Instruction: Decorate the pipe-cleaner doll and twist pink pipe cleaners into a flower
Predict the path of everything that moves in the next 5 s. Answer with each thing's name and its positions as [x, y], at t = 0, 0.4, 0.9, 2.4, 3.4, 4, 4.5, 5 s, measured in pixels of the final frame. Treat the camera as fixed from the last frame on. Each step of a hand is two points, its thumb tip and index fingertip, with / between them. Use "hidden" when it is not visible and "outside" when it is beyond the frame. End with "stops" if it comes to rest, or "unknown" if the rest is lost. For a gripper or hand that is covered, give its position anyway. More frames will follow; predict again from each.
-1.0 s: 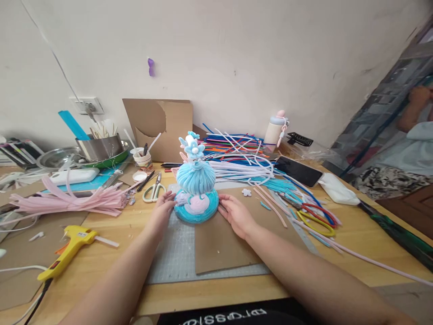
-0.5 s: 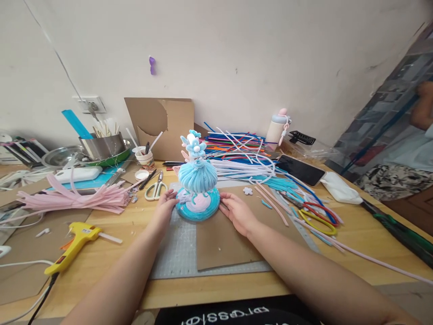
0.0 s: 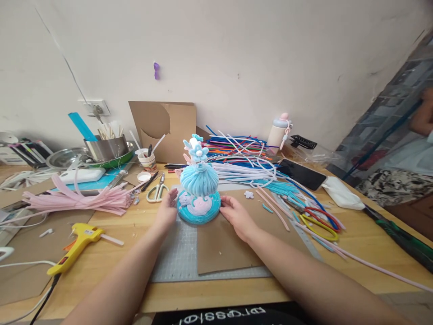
right hand: [220, 208]/[220, 199] [220, 209]/[218, 200] [219, 209]/[217, 200] [219, 209]/[217, 200] [219, 209]/[218, 201] [219, 211]/[217, 201] [217, 217]/[216, 201] [225, 204]/[222, 191]

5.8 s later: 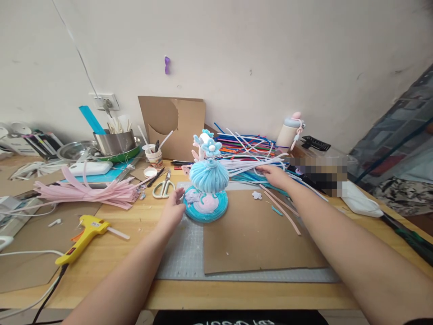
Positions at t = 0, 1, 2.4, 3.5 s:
bunch of light blue pipe cleaners: [288, 190] [274, 182] [257, 166] [278, 132]
right hand: [265, 173]/[255, 170] [266, 179]/[263, 174] [265, 166]/[261, 164] [277, 142]/[279, 145]

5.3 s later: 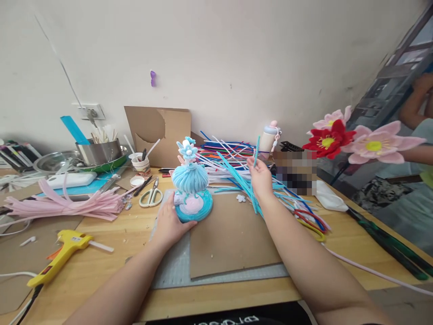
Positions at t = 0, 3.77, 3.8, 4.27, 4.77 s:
bunch of light blue pipe cleaners: [242, 183] [234, 176] [243, 183] stops
single light blue pipe cleaner: hidden [223, 196] [223, 196] [227, 197] [258, 168]
right hand: [249, 165]/[249, 158] [240, 185]/[235, 181] [238, 189]/[231, 184] [225, 197]/[221, 199] [264, 206]/[263, 190]

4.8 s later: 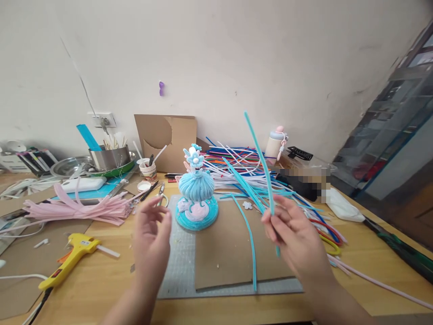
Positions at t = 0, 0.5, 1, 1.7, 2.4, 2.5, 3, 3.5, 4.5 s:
bunch of light blue pipe cleaners: [248, 190] [248, 190] [248, 190] [251, 191] [252, 193] [252, 191] [256, 198] stops
single light blue pipe cleaner: [267, 174] [212, 267] [197, 257] [221, 268] [230, 270] [231, 269] [214, 249] [227, 252] [244, 299]
left hand: [171, 212]/[160, 197] [177, 225]/[184, 222] [160, 220]/[165, 214] [181, 235]/[183, 227] [189, 237]/[192, 234] [191, 238]/[195, 234] [209, 249]/[201, 248] [211, 262]/[213, 267] [211, 300]/[211, 304]
right hand: [273, 215]/[272, 198] [261, 265]/[257, 274] [243, 209]/[247, 212] [258, 194]/[259, 196] [259, 196]/[259, 194] [261, 194]/[261, 189] [218, 252]/[211, 251] [235, 248]/[230, 253] [242, 258]/[236, 231]

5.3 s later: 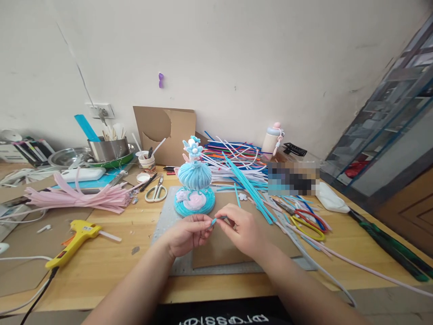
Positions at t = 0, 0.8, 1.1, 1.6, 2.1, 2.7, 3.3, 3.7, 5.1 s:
single light blue pipe cleaner: [216, 220] [214, 265] [210, 266] [212, 267] [214, 267] [201, 236] [195, 226] [182, 251] [249, 265]
left hand: [212, 223]/[211, 225] [129, 289]/[136, 281] [130, 299]/[143, 278] [137, 298]/[147, 275] [137, 294]/[147, 274] [136, 294]/[145, 277] [138, 293]/[144, 281] [175, 253]/[180, 250] [217, 215]/[214, 219]
right hand: [220, 220]/[215, 222] [162, 268]/[155, 269] [160, 270]/[154, 274] [162, 271]/[155, 273] [165, 274]/[160, 277] [157, 274]/[160, 278] [153, 277]/[157, 284] [181, 253]/[184, 253] [214, 215]/[218, 217]

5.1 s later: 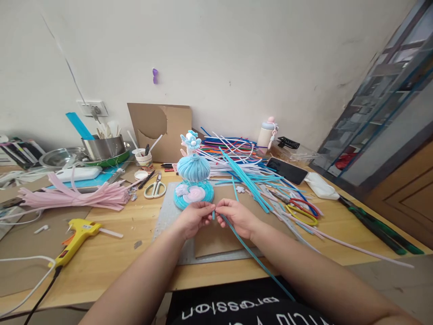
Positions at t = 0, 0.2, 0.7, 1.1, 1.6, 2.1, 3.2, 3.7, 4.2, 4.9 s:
single light blue pipe cleaner: [248, 250] [249, 234] [239, 194] [241, 200] [257, 211] [254, 216] [220, 209] [241, 201] hidden hidden
left hand: [217, 206]/[214, 210] [215, 201]/[211, 207] [215, 201]/[212, 206] [215, 200]/[212, 206] [220, 206]/[216, 211] [218, 204]/[215, 205] [216, 211]/[215, 214] [217, 213]/[212, 219] [125, 200]/[121, 197] [126, 183]/[127, 183]
right hand: [214, 207]/[217, 209] [211, 216]/[209, 216] [220, 207]/[224, 214] [255, 198]/[257, 192] [221, 207]/[217, 211] [218, 210]/[214, 211] [226, 204]/[225, 208] [265, 188]/[267, 193] [272, 191]/[271, 191] [258, 178]/[256, 178]

